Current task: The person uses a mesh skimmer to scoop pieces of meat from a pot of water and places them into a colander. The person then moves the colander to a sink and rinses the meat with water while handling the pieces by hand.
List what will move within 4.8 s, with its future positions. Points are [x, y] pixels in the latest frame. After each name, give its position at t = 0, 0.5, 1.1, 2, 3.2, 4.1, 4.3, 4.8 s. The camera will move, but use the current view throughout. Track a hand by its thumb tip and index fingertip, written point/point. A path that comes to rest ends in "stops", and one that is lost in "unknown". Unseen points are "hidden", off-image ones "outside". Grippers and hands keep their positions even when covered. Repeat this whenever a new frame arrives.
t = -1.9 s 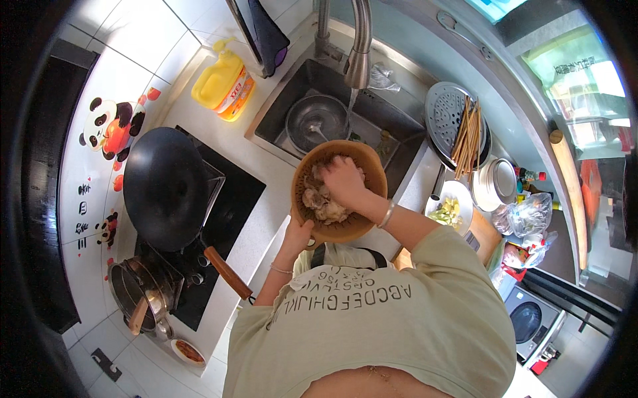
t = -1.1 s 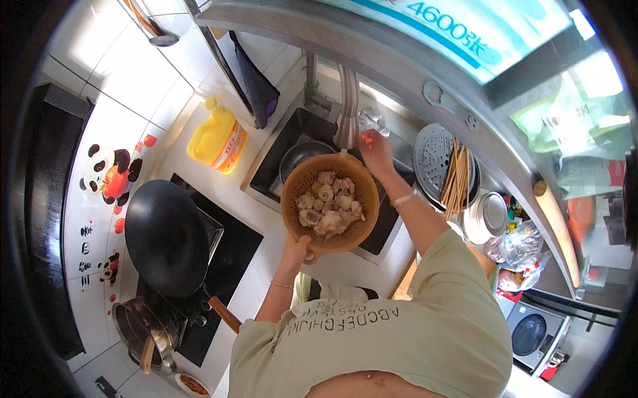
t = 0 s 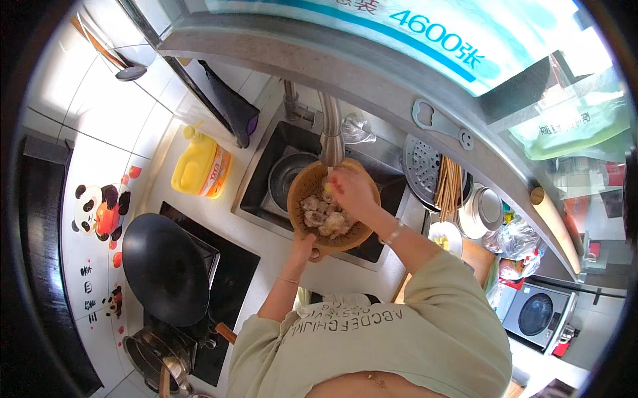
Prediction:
orange plastic colander with meat pieces: [333, 205] [315, 201] [320, 201] [321, 208] [330, 210] stops
left hand: [310, 235]/[306, 223] [301, 236]/[304, 229] [305, 236]/[307, 229] [312, 239]/[313, 236] [316, 242]/[318, 237] stops
right hand: [335, 185]/[336, 181] [351, 171]/[343, 171] [366, 196]/[375, 178] [347, 232]/[350, 217] [351, 237]/[352, 225] stops

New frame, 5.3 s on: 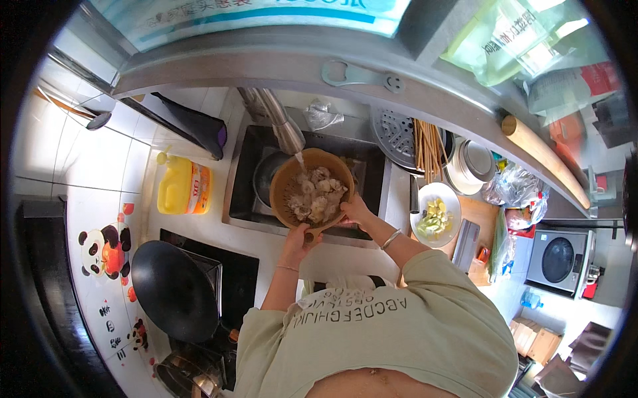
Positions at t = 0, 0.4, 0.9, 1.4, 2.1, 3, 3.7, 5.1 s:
orange plastic colander with meat pieces: [312, 190] [310, 172] [310, 172] [307, 175] [307, 177] [313, 177] [321, 187] [291, 240]
left hand: [307, 224]/[311, 223] [304, 210]/[304, 203] [303, 209]/[301, 201] [303, 214]/[296, 202] [302, 212]/[298, 207] [273, 137]/[268, 140] [252, 150]/[257, 140] [301, 290]/[290, 288]
right hand: [340, 207]/[340, 192] [339, 194]/[339, 176] [339, 193]/[339, 181] [339, 197]/[339, 182] [339, 196]/[341, 181] [344, 197]/[345, 185] [353, 209]/[353, 193] [328, 244]/[328, 228]

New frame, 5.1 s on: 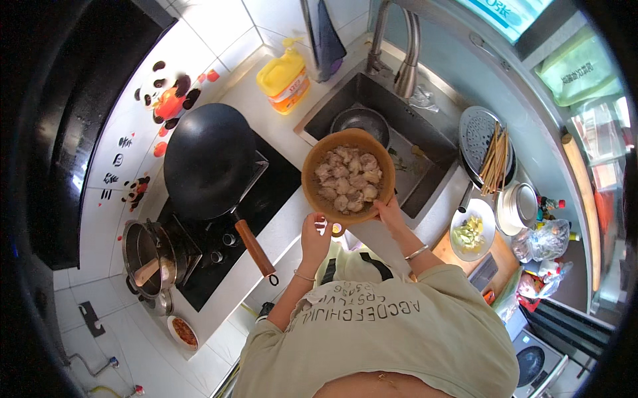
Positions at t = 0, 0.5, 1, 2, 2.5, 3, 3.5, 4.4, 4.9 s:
orange plastic colander with meat pieces: [348, 176] [348, 176] [346, 177] [349, 177] [348, 176] [348, 177] [348, 178] [350, 178] [379, 146]
left hand: [330, 223]/[322, 216] [332, 227]/[325, 226] [333, 226]/[325, 228] [335, 228]/[328, 227] [335, 226]/[326, 228] [335, 227]/[327, 228] [333, 229]/[326, 229] [334, 227]/[324, 234] [355, 182]/[351, 174]
right hand: [374, 200]/[380, 189] [375, 198]/[389, 178] [362, 177]/[358, 159] [406, 159]/[405, 151] [347, 215]/[341, 211] [344, 185]/[334, 166] [389, 184]/[387, 165] [389, 190]/[394, 191] [422, 174]/[425, 173]

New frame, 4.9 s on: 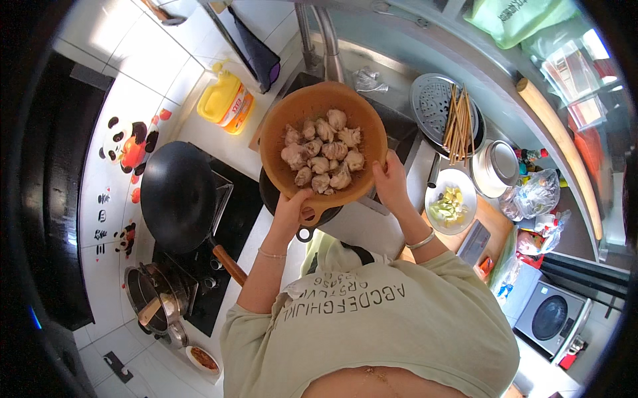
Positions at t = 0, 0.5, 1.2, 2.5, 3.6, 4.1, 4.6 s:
orange plastic colander with meat pieces: [323, 145] [335, 143] [292, 144] [292, 147] [308, 128] [312, 113] [332, 121]
dark plastic basin with loop handle: [297, 199] [297, 199] [336, 177] [393, 107] [291, 204] stops
left hand: [306, 188]/[304, 180] [310, 181]/[309, 172] [268, 190]/[268, 183] [269, 189]/[271, 182] [283, 157]/[285, 153] [277, 128]/[279, 126] [298, 130]/[298, 132]
right hand: [374, 162]/[378, 159] [377, 182]/[369, 181] [356, 196]/[356, 183] [427, 150]/[441, 118] [372, 140]/[370, 144] [354, 81]/[355, 81] [346, 99]/[342, 99]

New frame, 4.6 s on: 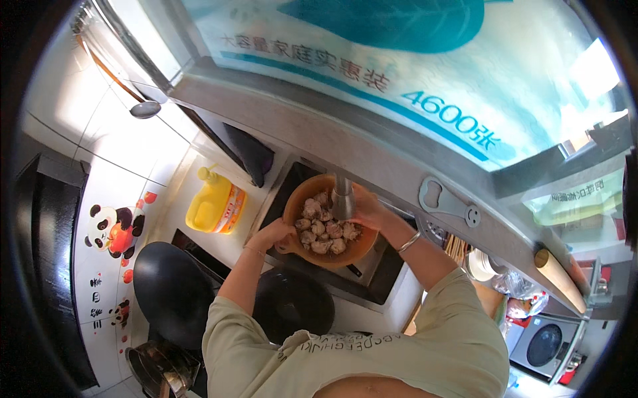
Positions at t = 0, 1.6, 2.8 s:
orange plastic colander with meat pieces: [330, 221] [347, 233] [334, 237]
left hand: [295, 232]/[294, 232] [309, 241]/[309, 240] [296, 245]/[301, 239]
right hand: [345, 198]/[340, 196] [361, 217]/[358, 214] [350, 224]/[349, 212]

